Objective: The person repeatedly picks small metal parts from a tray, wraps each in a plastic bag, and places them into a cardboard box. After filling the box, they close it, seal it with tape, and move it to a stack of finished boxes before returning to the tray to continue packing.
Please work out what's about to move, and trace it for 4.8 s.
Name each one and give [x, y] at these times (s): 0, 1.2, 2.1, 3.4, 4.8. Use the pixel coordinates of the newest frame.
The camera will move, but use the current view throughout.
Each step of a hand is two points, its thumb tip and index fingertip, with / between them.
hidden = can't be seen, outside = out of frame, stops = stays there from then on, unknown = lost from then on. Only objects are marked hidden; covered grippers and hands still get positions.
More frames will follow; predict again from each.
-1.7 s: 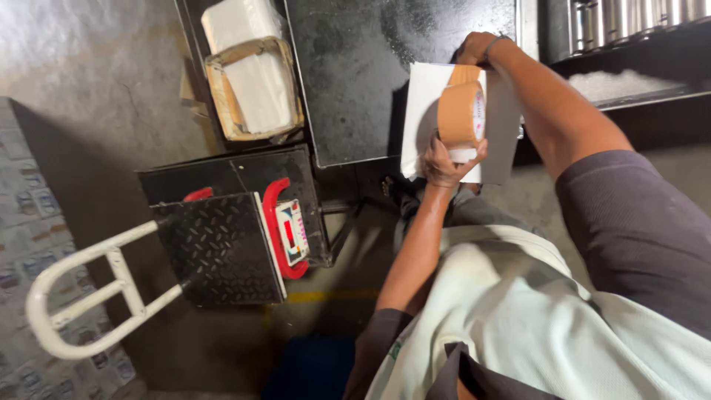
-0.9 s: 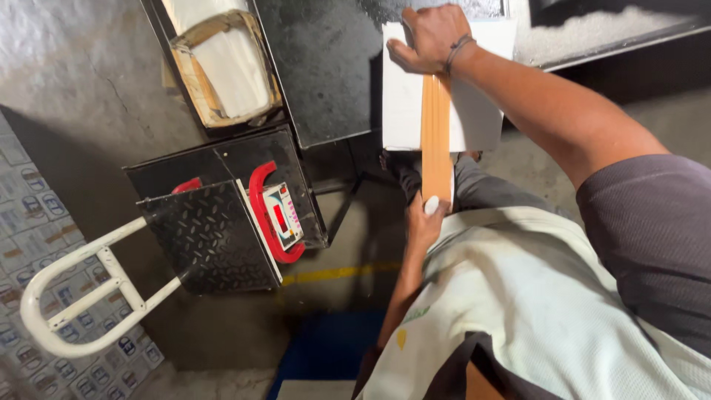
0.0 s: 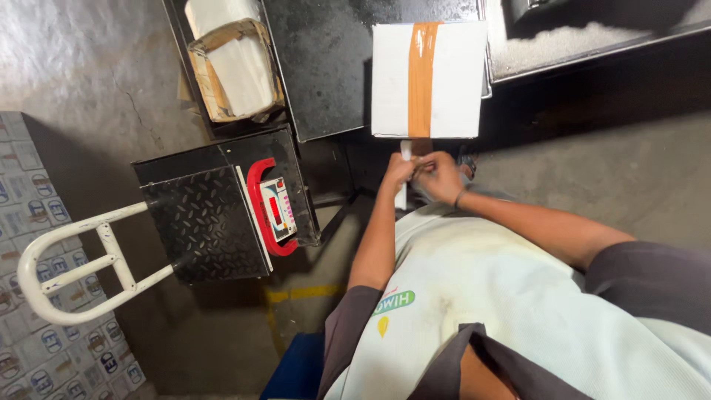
white cardboard box: [427, 80] [457, 96] [308, 183] [274, 183] outside
bundle of plastic bags: [403, 172] [384, 169] [305, 256] [281, 258] outside
left hand: [429, 149]/[426, 153] [384, 143]/[390, 145] [307, 242]/[303, 236] [273, 250]/[267, 251] outside
right hand: [404, 163]/[403, 156] [399, 87]/[400, 72] [243, 129]/[247, 139] [195, 161]/[210, 178] outside

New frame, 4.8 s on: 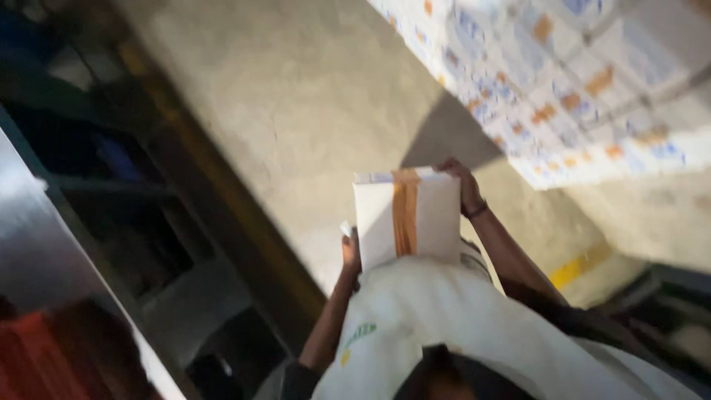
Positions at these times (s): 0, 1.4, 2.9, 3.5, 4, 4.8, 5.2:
white cardboard box: [408, 217] outside hidden hidden hidden hidden hidden
bundle of plastic bags: [347, 230] outside outside [466, 153] [502, 269] outside outside
left hand: [356, 216]/[364, 217] outside [397, 45]/[403, 47] [459, 154]/[456, 146] [485, 300]/[490, 286] outside outside
right hand: [446, 163]/[434, 163] outside [262, 12]/[264, 13] [340, 233]/[340, 234] [323, 302]/[320, 294] outside outside

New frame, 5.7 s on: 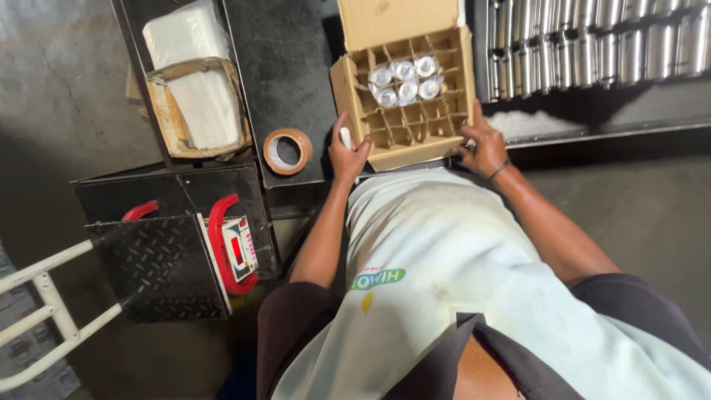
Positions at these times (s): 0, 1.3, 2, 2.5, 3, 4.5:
brown carton with dividers: [407, 93] [425, 94] stops
bundle of plastic bags: [347, 139] [423, 138] [409, 121] [437, 150] [377, 164] [452, 137]
clear plastic bag: hidden [457, 110] [441, 115] [448, 123] [415, 137] hidden
shiny metal cylinder: hidden hidden [512, 67] [468, 121] [413, 134] hidden
left hand: [371, 134]/[346, 107] [431, 108]/[434, 99] [426, 117]/[416, 124] [441, 119]/[445, 114] [393, 146]/[381, 121] [451, 126]/[450, 116]
right hand: [456, 149]/[459, 130] [461, 106]/[463, 110] [502, 84]/[522, 87] [464, 133]/[455, 115] [427, 161]/[425, 120] [466, 137]/[469, 125]

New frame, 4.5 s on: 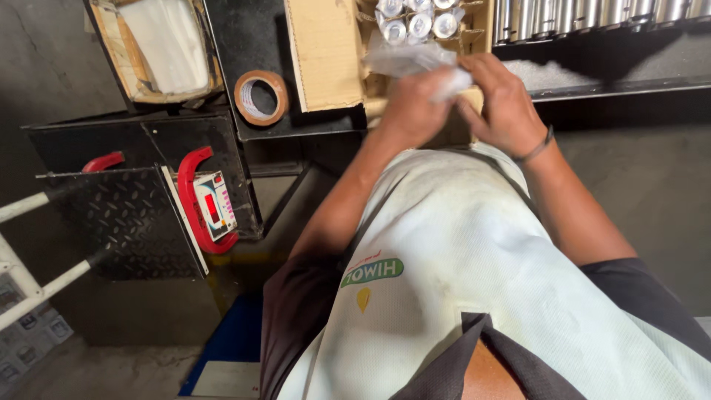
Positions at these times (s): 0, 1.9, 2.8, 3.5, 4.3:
bundle of plastic bags: [450, 87] [380, 68] [356, 122] [372, 92] [406, 83]
clear plastic bag: [409, 59] hidden [376, 86] stops
shiny metal cylinder: [442, 60] hidden [376, 86] stops
clear plastic bag: hidden hidden hidden [430, 66] [451, 84]
left hand: [450, 73]/[450, 60] [395, 62]/[388, 68] [358, 98]/[365, 87] [422, 71]/[416, 63] [425, 58]/[434, 63]
right hand: [466, 87]/[471, 73] outside [400, 83]/[392, 59] [504, 59]/[522, 25] [468, 78]/[453, 62]

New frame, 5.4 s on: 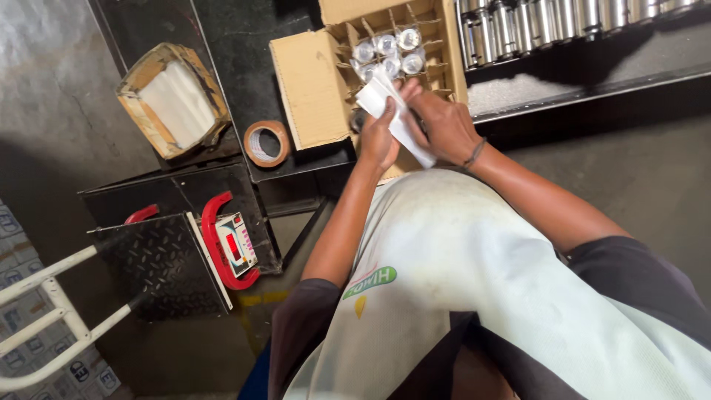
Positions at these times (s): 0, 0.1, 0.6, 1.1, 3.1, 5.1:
bundle of plastic bags: [394, 120] [406, 122] [382, 96] [402, 101] [373, 104] [379, 96]
clear plastic bag: hidden [422, 82] [411, 96] [426, 88] hidden [404, 113]
shiny metal cylinder: hidden hidden hidden [445, 97] hidden [404, 113]
left hand: [392, 101]/[398, 86] [398, 94]/[404, 84] [402, 100]/[395, 96] [420, 100]/[420, 91] [386, 92]/[381, 103] [395, 86]/[394, 93]
right hand: [418, 106]/[423, 96] [432, 83]/[435, 88] [488, 69]/[512, 40] [464, 107]/[460, 96] unknown

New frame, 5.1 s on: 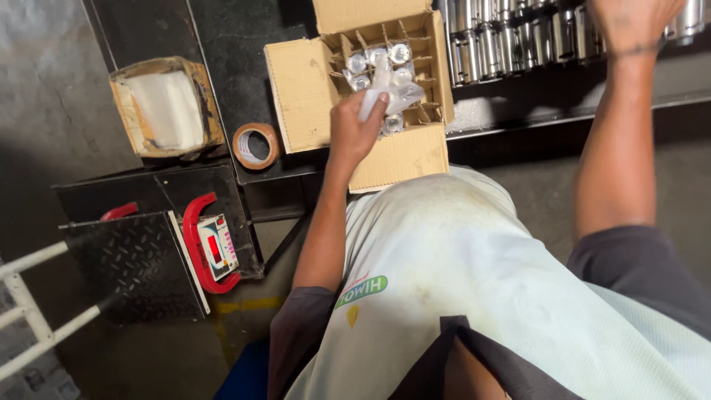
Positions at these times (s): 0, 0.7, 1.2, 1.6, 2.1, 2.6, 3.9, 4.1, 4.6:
bundle of plastic bags: [369, 106] [344, 163] [359, 140] [405, 114] [402, 130] [376, 103] [340, 147] [361, 125] [369, 99]
clear plastic bag: [397, 87] [371, 67] [342, 92] [342, 92] [342, 92] [342, 92] hidden hidden hidden
shiny metal cylinder: hidden [392, 86] [342, 92] [342, 92] [342, 92] [342, 92] hidden hidden hidden
clear plastic bag: hidden hidden hidden [443, 109] [423, 104] [398, 98] [339, 67] stops
left hand: [385, 96]/[384, 104] [325, 126]/[333, 134] [355, 117]/[355, 104] [399, 97]/[403, 92] [426, 103]/[422, 102] [392, 94]/[381, 108] [332, 117]/[335, 110] [355, 102]/[355, 93] [379, 101]/[375, 113]
right hand: outside [379, 71]/[362, 67] [365, 116]/[370, 110] [433, 84]/[437, 93] [421, 133]/[418, 98] outside [326, 85]/[331, 73] [364, 112]/[372, 110] [449, 77]/[467, 31]

